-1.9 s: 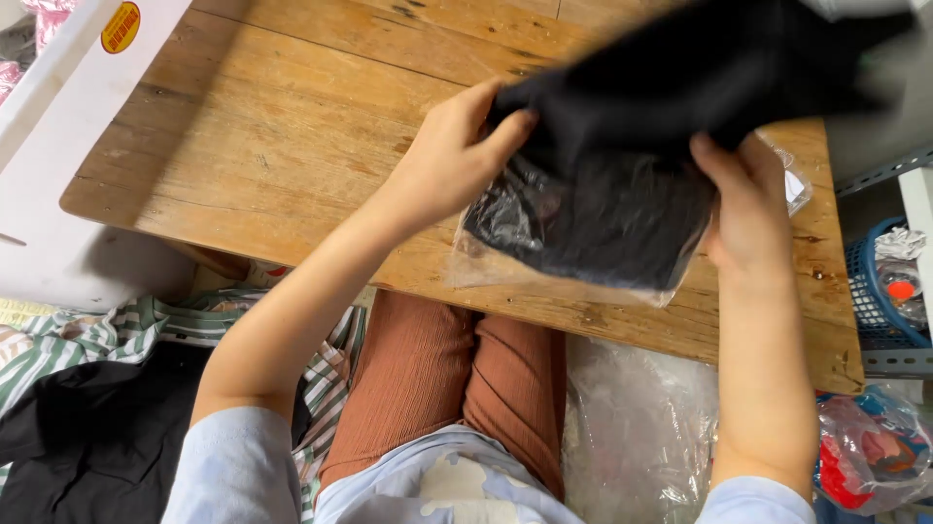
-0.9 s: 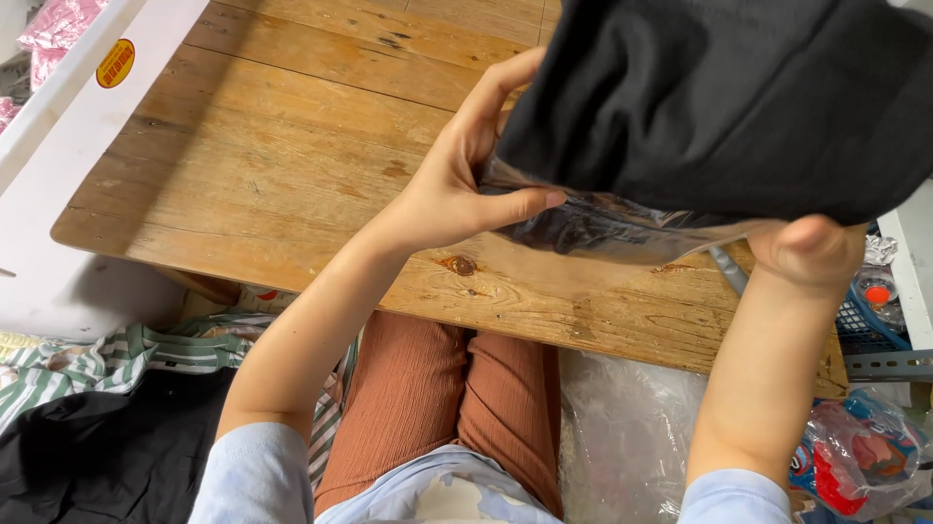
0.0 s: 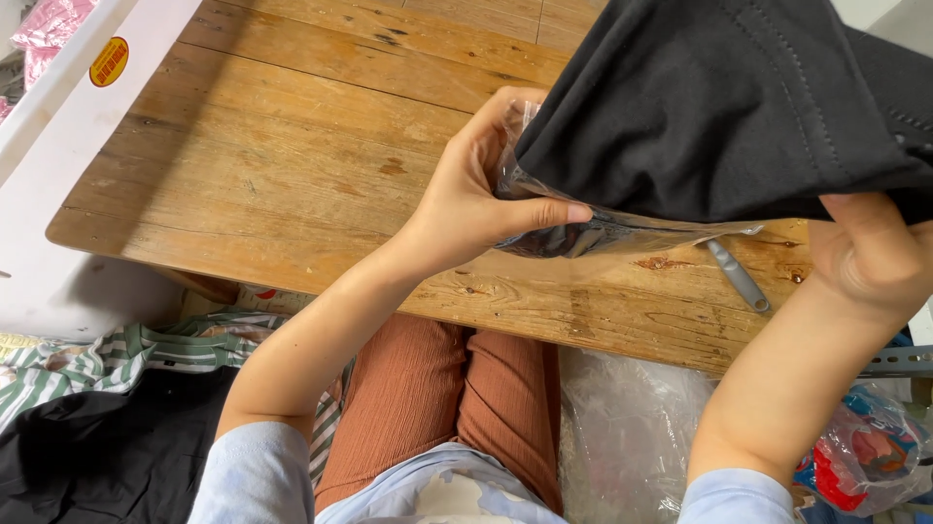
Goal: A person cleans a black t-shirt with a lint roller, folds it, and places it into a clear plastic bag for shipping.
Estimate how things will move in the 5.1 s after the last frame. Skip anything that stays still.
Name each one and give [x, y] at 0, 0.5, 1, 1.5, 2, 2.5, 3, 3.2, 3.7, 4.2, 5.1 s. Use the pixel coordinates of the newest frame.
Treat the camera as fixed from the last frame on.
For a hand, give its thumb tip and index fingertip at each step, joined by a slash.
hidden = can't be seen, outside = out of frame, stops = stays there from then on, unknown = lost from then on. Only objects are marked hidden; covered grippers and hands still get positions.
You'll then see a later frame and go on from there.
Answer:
folded black t-shirt: [692, 124] [681, 141] [685, 115] [663, 112] [648, 122] [660, 120] [628, 157] [638, 146] [604, 172] [568, 157] [470, 177]
clear plastic packaging bag: [612, 230] [610, 238] [605, 225] [605, 213] [602, 210] [609, 196] [590, 215] [601, 201] [575, 213] [551, 194] [470, 162]
left hand: [579, 218]/[567, 122] [573, 205]/[579, 118] [572, 184]/[568, 73] [564, 176]/[542, 38] [562, 167]/[540, 1] [568, 170]/outside [551, 162]/[580, 40] [554, 174]/[573, 37] [537, 164]/[546, 41] [519, 109]/[506, 35] [465, 247]/[460, 229]
right hand: [831, 195]/[873, 140] [793, 193]/[797, 158] [766, 195]/[760, 191] [774, 174]/[808, 174] [776, 169]/[848, 55] [806, 155]/[905, 65] [778, 162]/[833, 99] [781, 162]/[842, 92] [755, 171]/[810, 121] [700, 132]/[726, 79] [509, 246]/[508, 226]

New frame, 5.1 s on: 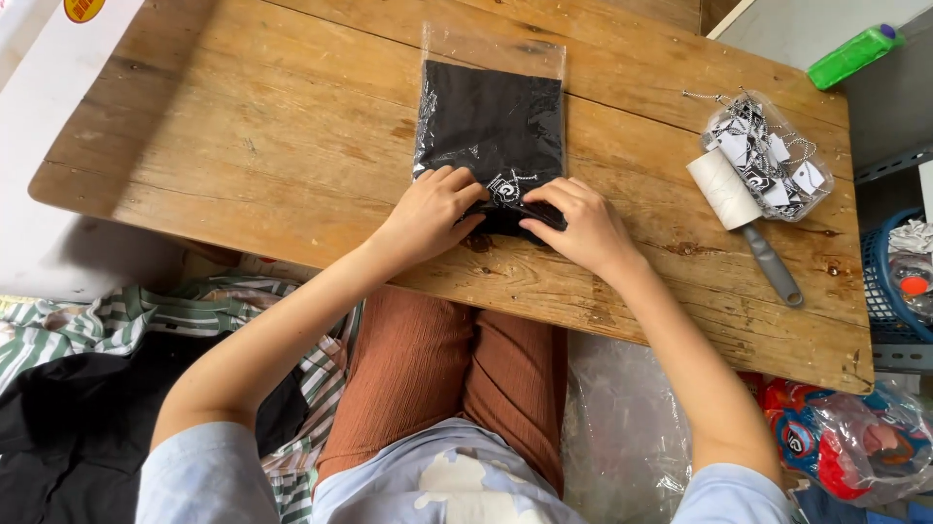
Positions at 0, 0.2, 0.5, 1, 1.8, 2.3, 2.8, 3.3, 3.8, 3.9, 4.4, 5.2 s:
folded black t-shirt: [490, 143] [488, 146] [490, 147] [491, 148] [491, 142] [490, 150] [490, 152] [494, 152] [496, 151] [498, 146] [617, 97] [551, 86]
clear plastic packaging bag: [491, 125] [490, 129] [491, 131] [491, 132] [491, 128] [493, 135] [492, 136] [495, 138] [499, 137] [499, 131] [606, 121] [559, 82]
left hand: [480, 221]/[476, 201] [480, 210]/[479, 200] [479, 204]/[480, 200] [481, 183]/[480, 180] [484, 193]/[486, 202] [470, 220]/[471, 224] [478, 220]/[475, 223] [475, 243]/[472, 217] [421, 219]/[426, 194] [430, 193]/[429, 173] [522, 61]/outside outside
right hand: [529, 222]/[529, 200] [513, 209]/[518, 170] [506, 198]/[505, 174] [507, 217]/[497, 215] [520, 237]/[504, 214] [535, 246]/[541, 238] [536, 241]/[538, 240] [550, 250]/[555, 240] [560, 232]/[553, 228] [568, 217]/[562, 216] [815, 36]/[803, 29] [726, 26]/[723, 2]

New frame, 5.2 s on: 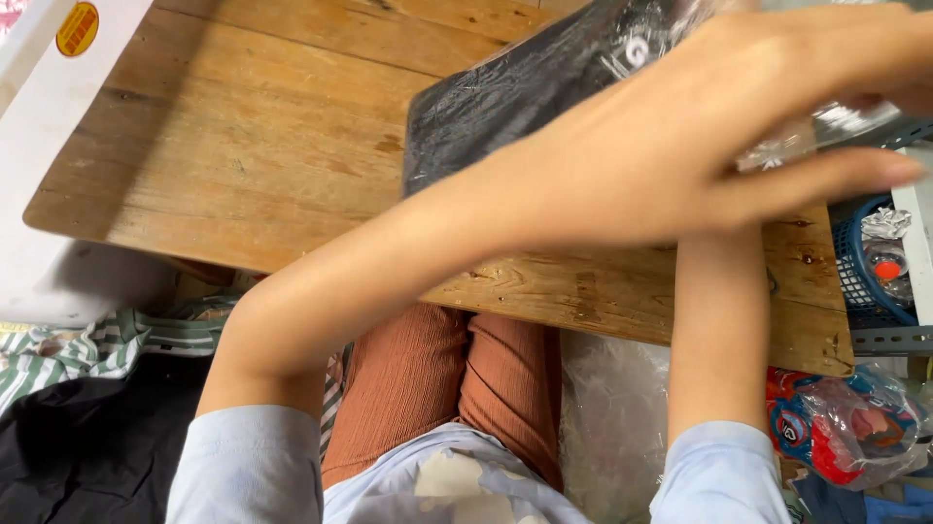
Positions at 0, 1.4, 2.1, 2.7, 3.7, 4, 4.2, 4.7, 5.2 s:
folded black t-shirt: [518, 99] [498, 234] [489, 220] [496, 220] [512, 221] [521, 191] [516, 205] [511, 191] [510, 191]
clear plastic packaging bag: [525, 95] [498, 227] [489, 212] [498, 210] [512, 221] [521, 191] [516, 205] [511, 191] [510, 191]
left hand: [867, 151]/[925, 38] [501, 145]/[481, 120] [479, 130]/[478, 104] [464, 122]/[450, 106] [463, 149]/[461, 122] [470, 103]/[457, 97] [512, 125]/[504, 91] [524, 129]/[508, 96] [523, 131]/[507, 98]
right hand: [677, 39]/[673, 18] [509, 158]/[524, 144] [530, 146]/[541, 124] [565, 162]/[567, 131] [590, 170]/[593, 153] [593, 135]/[596, 120] [543, 129]/[556, 100] [529, 131]/[544, 107] [528, 133]/[543, 111]

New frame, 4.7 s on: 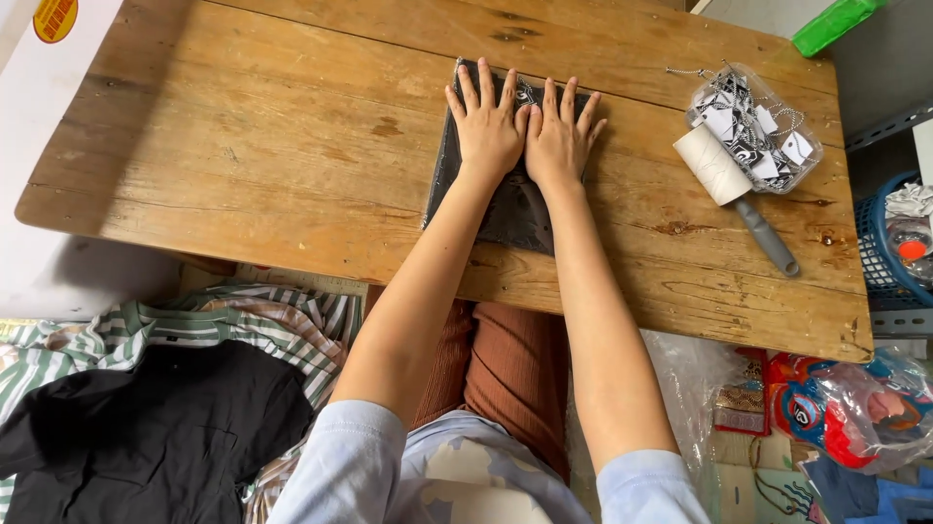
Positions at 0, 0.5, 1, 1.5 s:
left hand: [527, 105]/[508, 67] [526, 108]/[507, 70] [526, 109]/[507, 70] [502, 87]/[467, 56]
right hand: [533, 108]/[549, 79] [532, 111]/[548, 84] [532, 111]/[550, 84] [595, 117]/[626, 108]

